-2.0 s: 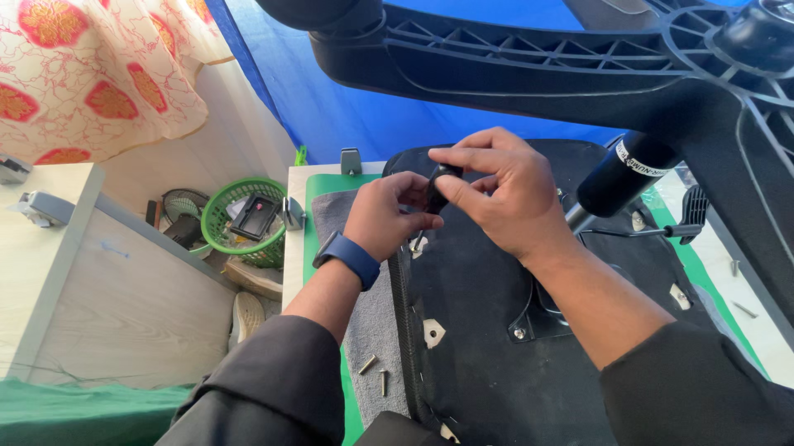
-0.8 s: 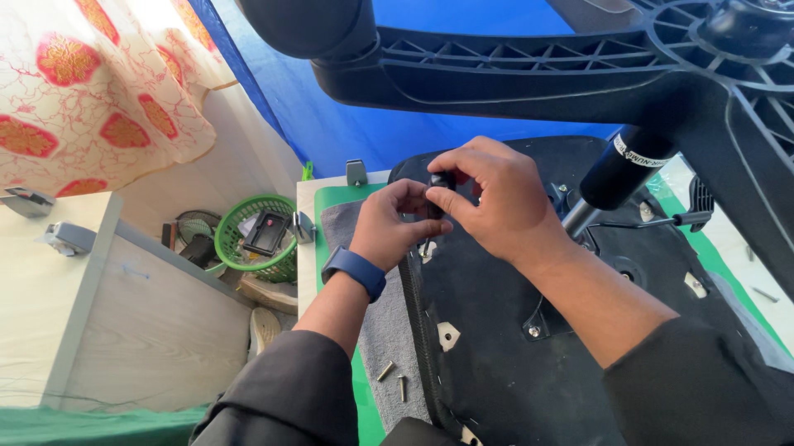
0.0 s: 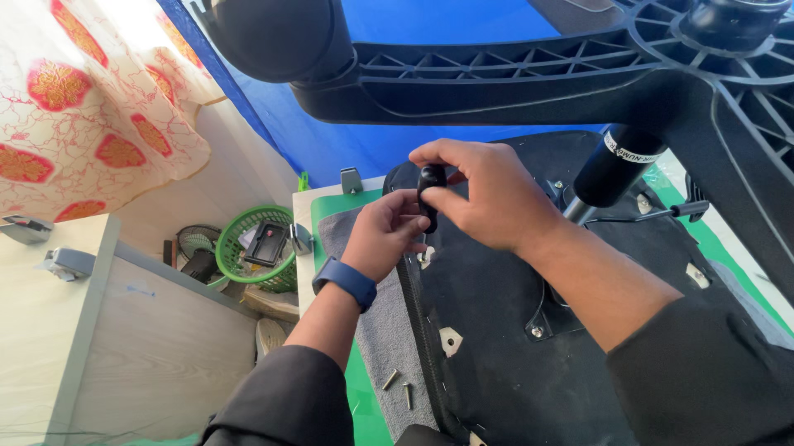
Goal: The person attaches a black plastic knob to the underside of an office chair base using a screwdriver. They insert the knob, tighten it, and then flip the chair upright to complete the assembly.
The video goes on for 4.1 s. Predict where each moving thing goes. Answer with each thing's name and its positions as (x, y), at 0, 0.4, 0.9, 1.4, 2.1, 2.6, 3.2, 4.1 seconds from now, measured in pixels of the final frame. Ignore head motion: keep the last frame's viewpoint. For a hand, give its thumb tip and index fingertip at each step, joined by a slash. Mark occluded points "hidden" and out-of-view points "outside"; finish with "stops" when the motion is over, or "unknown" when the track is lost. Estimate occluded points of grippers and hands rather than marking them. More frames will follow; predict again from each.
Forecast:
left hand: (429, 218)/(431, 195) (432, 216)/(434, 199) (435, 221)/(432, 199) (440, 230)/(430, 202) (430, 234)/(428, 196) (435, 234)/(425, 192) (434, 222)/(428, 200) (439, 225)/(433, 196)
right hand: (426, 188)/(413, 158) (436, 191)/(414, 168) (423, 189)/(416, 158) (422, 187)/(440, 164) (431, 178)/(427, 156) (420, 190)/(424, 138) (430, 177)/(420, 147) (431, 184)/(414, 158)

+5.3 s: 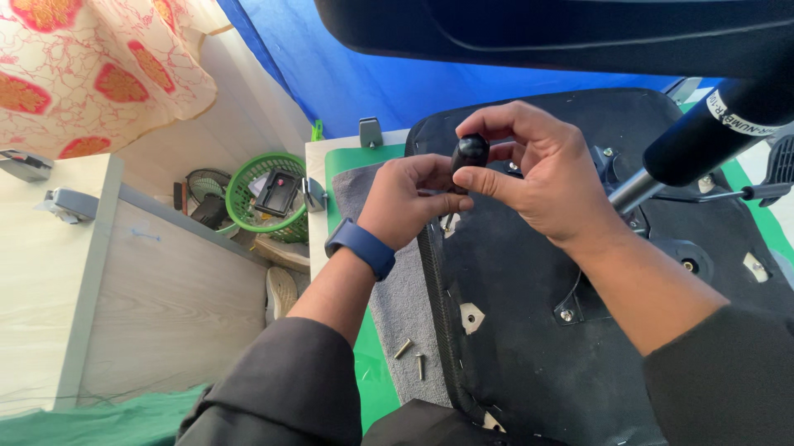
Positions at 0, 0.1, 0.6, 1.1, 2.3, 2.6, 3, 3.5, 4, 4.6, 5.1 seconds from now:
black-handled screwdriver: (463, 173) (464, 173) (465, 172) (462, 170) (459, 166) (458, 156) (458, 160) (452, 157) (457, 158) (459, 159) (454, 155)
left hand: (467, 205)/(463, 177) (467, 207)/(465, 178) (473, 200)/(471, 177) (471, 207)/(470, 185) (470, 203)/(454, 173) (458, 192)/(454, 159) (457, 192)/(456, 161) (462, 190)/(468, 167) (456, 186)/(464, 157) (458, 182)/(461, 150) (460, 193)/(452, 159)
right hand: (459, 179)/(462, 134) (460, 177)/(463, 135) (465, 164)/(467, 123) (464, 172)/(464, 112) (452, 172)/(450, 117) (464, 159)/(461, 108) (463, 153)/(452, 107) (469, 153)/(453, 118) (467, 149)/(455, 97) (468, 163)/(455, 104) (463, 161)/(469, 104)

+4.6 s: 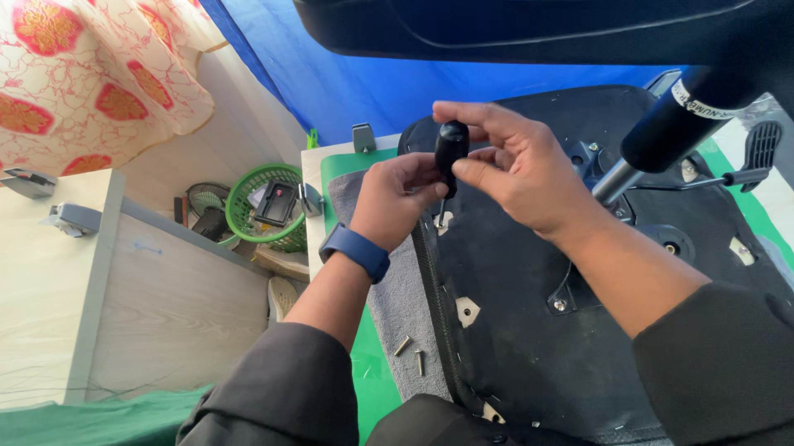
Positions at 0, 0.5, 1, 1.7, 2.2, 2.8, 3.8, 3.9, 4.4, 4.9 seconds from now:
black-handled screwdriver: (448, 166) (443, 162) (438, 159) (448, 169) (465, 151) (479, 160) (486, 173) (488, 178) (510, 261) (498, 281)
silver screw: (440, 225) (440, 225) (440, 225) (440, 225) (441, 229) hidden hidden hidden (387, 273) hidden
left hand: (449, 188)/(450, 157) (452, 198)/(442, 166) (453, 199)/(441, 175) (462, 212)/(444, 181) (438, 243)/(441, 218) (435, 227)/(424, 225) (433, 215)/(430, 217) (430, 220)/(428, 220) (379, 261)/(379, 253) (385, 296)/(391, 289)
right hand: (455, 170)/(439, 113) (450, 168)/(453, 113) (435, 177)/(434, 117) (434, 184)/(432, 133) (466, 140)/(473, 104) (479, 152)/(484, 117) (485, 171)/(498, 134) (489, 177)/(507, 140) (529, 292)/(555, 251) (514, 318)/(520, 283)

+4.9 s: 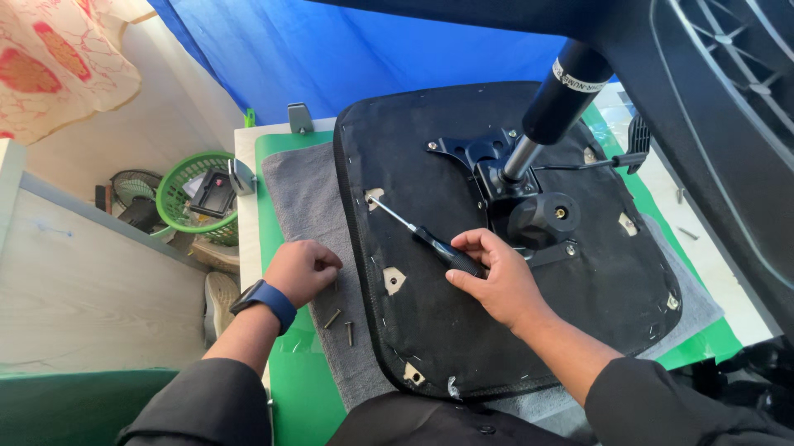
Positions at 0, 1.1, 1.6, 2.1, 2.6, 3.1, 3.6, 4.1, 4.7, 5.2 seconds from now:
black-handled screwdriver: (437, 245) (478, 246) (511, 259) (587, 236) (601, 232) (537, 185) (521, 210) stops
black five-legged wheeled chair base: (664, 31) (664, 31) (664, 31) (664, 31) (664, 31) (664, 31) (664, 31) (664, 31) outside outside
left hand: (333, 269)/(339, 263) (424, 274)/(419, 257) (443, 290)/(440, 274) (493, 295)/(487, 277) (467, 300)/(456, 270) (455, 276)/(440, 247) (460, 282)/(448, 250) (574, 315)/(464, 233) outside/(634, 192) (578, 259)/(469, 130)
right hand: (451, 277)/(456, 247) (515, 233)/(509, 225) (543, 237)/(539, 224) (623, 209)/(613, 194) (608, 231)/(595, 190) (532, 203)/(520, 172) (526, 199)/(510, 172) (528, 199)/(515, 178) stops

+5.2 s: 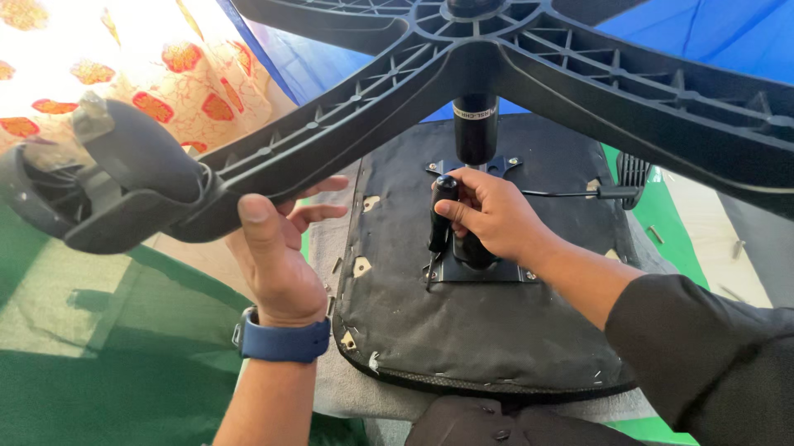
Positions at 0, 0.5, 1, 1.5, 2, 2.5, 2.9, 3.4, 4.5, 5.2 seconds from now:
black-handled screwdriver: (440, 223) (444, 224) (446, 208) (451, 213) (456, 218) (444, 218) (433, 220) stops
black five-legged wheeled chair base: (471, 43) (472, 60) (420, 85) (469, 58) stops
left hand: (248, 204)/(275, 145) (223, 193)/(275, 142) (289, 193)/(307, 147) (428, 286)/(434, 257) (430, 278)/(426, 264) (431, 286)/(431, 272) (432, 284)/(429, 273) (430, 282)/(428, 274) (429, 289)/(429, 277) (421, 292)/(429, 276)
right hand: (438, 208)/(439, 199) (443, 205)/(445, 198) (453, 190)/(451, 175) (455, 203)/(455, 182) (455, 213)/(459, 191) (440, 218)/(447, 189) (430, 222)/(434, 192) (428, 222)/(432, 194) (422, 218)/(426, 191) (432, 220)/(420, 197)

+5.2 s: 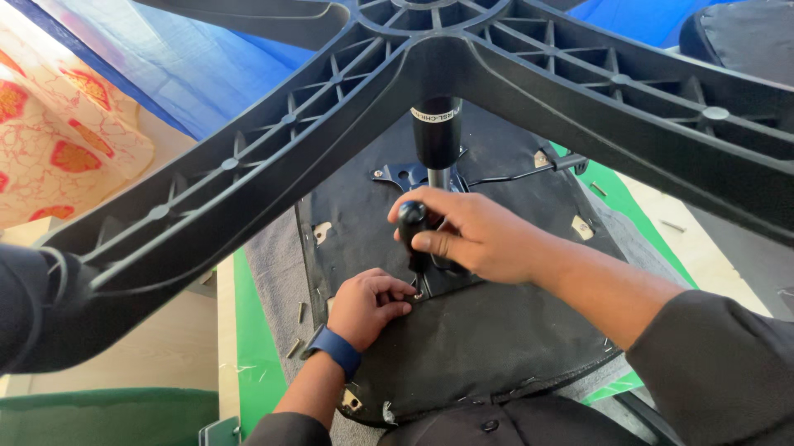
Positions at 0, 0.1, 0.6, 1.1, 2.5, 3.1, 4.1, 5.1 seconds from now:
black-handled screwdriver: (416, 242) (421, 234) (416, 237) (413, 239) (404, 241) (395, 236) (395, 238) (398, 232)
left hand: (407, 310)/(411, 291) (405, 309)/(409, 290) (402, 306)/(403, 291) (405, 304)/(404, 288) (417, 279)/(418, 271) (420, 268)/(404, 240) (409, 263)/(397, 241) (407, 267)/(401, 237)
right hand: (416, 243)/(396, 218) (420, 228)/(403, 205) (418, 227)/(405, 208) (412, 233)/(403, 210) (381, 252)/(384, 213) (391, 236)/(382, 203) (383, 246)/(360, 212) (386, 232)/(381, 210)

